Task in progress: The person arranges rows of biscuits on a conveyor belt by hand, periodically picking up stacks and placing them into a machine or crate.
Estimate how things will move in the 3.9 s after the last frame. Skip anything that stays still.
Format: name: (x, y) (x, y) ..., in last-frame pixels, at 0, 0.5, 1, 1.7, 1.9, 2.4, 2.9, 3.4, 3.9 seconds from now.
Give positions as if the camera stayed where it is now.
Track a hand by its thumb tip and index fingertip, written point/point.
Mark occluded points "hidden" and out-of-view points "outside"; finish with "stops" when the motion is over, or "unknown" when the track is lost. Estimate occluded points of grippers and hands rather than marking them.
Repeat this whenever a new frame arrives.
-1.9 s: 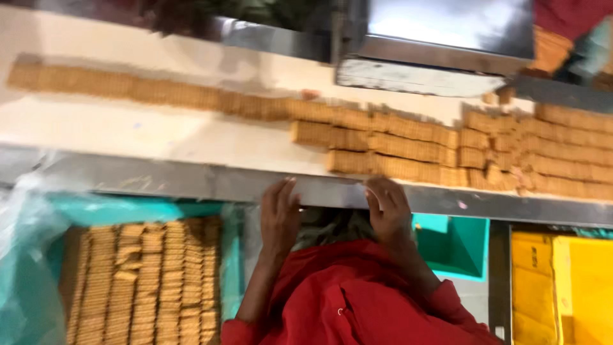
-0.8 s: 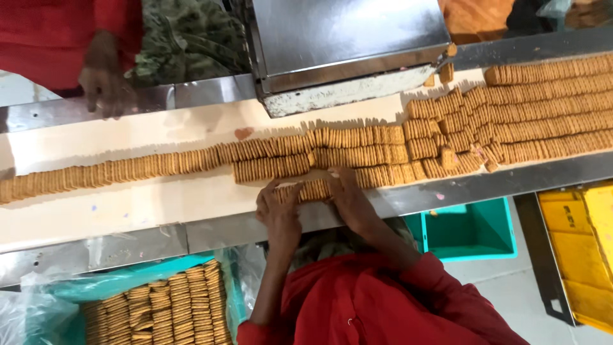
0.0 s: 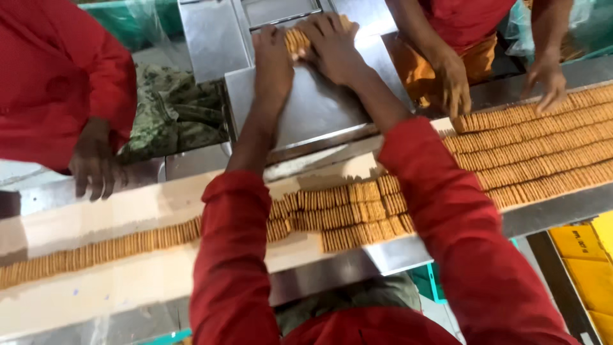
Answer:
stack of biscuits: (275, 230) (275, 230) (275, 230) (237, 242) (238, 242) (212, 259) (313, 110) (289, 41) hidden
left hand: (282, 57)/(284, 27) (274, 58)/(247, 23) (181, 214)/(177, 206) (223, 264)/(202, 247) (223, 269)/(203, 250) (204, 280)/(190, 256) (294, 132)/(292, 100) (285, 39)/(278, 32) (279, 131)/(269, 122)
right hand: (301, 60)/(298, 26) (333, 13)/(337, 4) (299, 213)/(279, 201) (265, 256)/(260, 229) (261, 251)/(259, 228) (231, 268)/(223, 244) (325, 131)/(315, 95) unknown

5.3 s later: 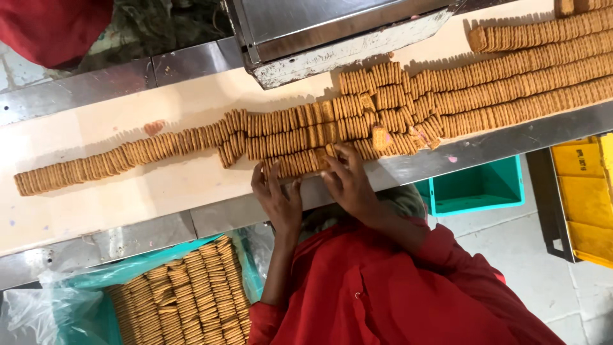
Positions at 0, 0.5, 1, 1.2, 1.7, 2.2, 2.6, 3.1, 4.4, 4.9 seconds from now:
stack of biscuits: (302, 163) (297, 163) (290, 169) (277, 169) (281, 172) (280, 171) (306, 157) (354, 155) outside hidden
single sandwich biscuit: hidden hidden hidden hidden (246, 192) (201, 180) (273, 234) hidden hidden hidden
left hand: (296, 179)/(276, 163) (308, 181)/(286, 160) (291, 177)/(275, 160) (261, 188)/(242, 166) (245, 202)/(240, 175) (215, 186)/(205, 171) (258, 194)/(248, 176) (287, 225)/(277, 218) outside unknown
right hand: (326, 175)/(327, 158) (327, 164)/(328, 151) (309, 181)/(293, 158) (277, 187)/(271, 161) (260, 205)/(249, 179) (257, 203)/(250, 178) (294, 179)/(275, 168) (332, 174)/(321, 152) outside unknown

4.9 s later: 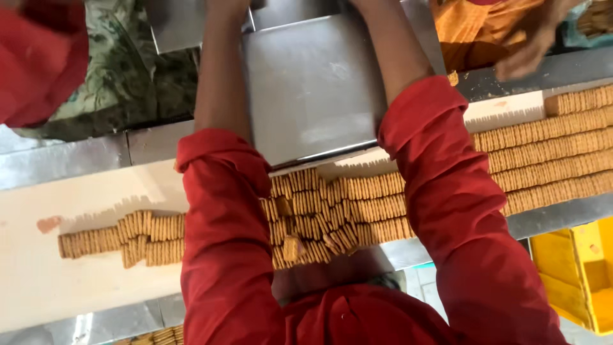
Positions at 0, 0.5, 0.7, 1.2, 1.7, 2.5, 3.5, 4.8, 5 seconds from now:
stack of biscuits: (302, 254) (302, 254) (302, 254) (302, 254) (290, 261) (286, 261) (282, 261) (272, 190) (337, 71)
biscuit with pink cream: hidden hidden (326, 233) (330, 240) (324, 245) (320, 216) (320, 226) stops

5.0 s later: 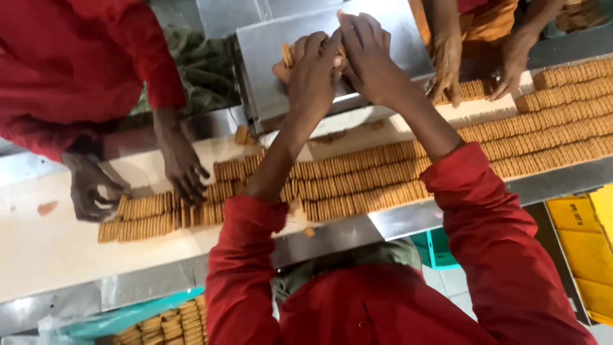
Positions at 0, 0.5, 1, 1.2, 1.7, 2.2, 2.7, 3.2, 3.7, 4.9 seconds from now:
stack of biscuits: (311, 53) outside hidden hidden hidden hidden hidden hidden hidden hidden
stack of biscuits: (347, 205) (347, 205) (347, 205) (347, 205) (312, 198) (292, 211) (309, 145) (297, 1) hidden hidden
stack of biscuits: (340, 187) (340, 187) (340, 187) (340, 187) (340, 187) (340, 187) (340, 187) (340, 187) (340, 187) (284, 205)
left hand: (332, 70)/(333, 26) (287, 1)/outside (264, 88)/(255, 78) (287, 203)/(275, 190) (299, 223)/(284, 211) (282, 234)/(266, 216) (288, 169)/(288, 141) (283, 17)/outside (264, 95)/(244, 80) (261, 231)/(253, 205)
right hand: (338, 62)/(344, 14) outside (329, 71)/(326, 47) (352, 181)/(348, 166) (347, 208)/(345, 184) (329, 216)/(314, 195) (344, 160)/(327, 129) (316, 12)/(315, 9) (347, 47)/(343, 35) (310, 202)/(301, 183)

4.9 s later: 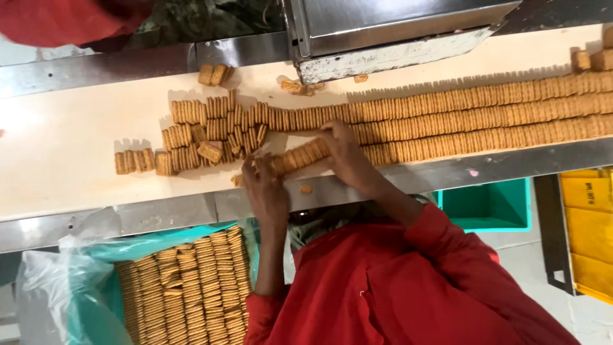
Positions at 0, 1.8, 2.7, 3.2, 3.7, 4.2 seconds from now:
stack of biscuits: (393, 152) (393, 152) (338, 140) outside hidden hidden
left hand: (273, 181)/(268, 152) (333, 32)/(323, 10) (319, 163)/(315, 136) outside outside outside
right hand: (327, 156)/(321, 135) (408, 57)/(415, 13) (345, 162)/(344, 133) outside unknown

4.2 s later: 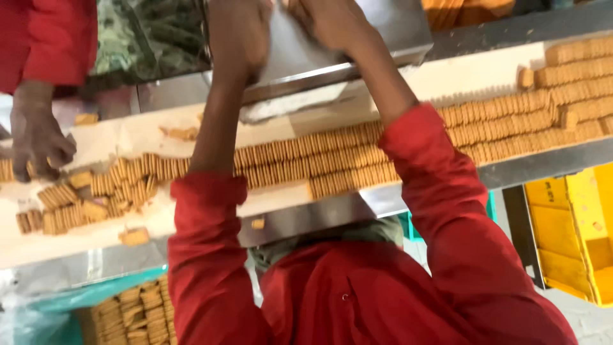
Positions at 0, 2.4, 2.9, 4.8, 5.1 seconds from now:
stack of biscuits: (350, 180) (350, 180) (312, 227) outside hidden
left hand: (263, 20)/outside (221, 38)/(203, 15) (287, 250)/(254, 233) (270, 36)/(254, 4) (219, 162)/(211, 149)
right hand: (295, 28)/(300, 26) (321, 82)/(335, 41) (342, 227)/(344, 204) unknown

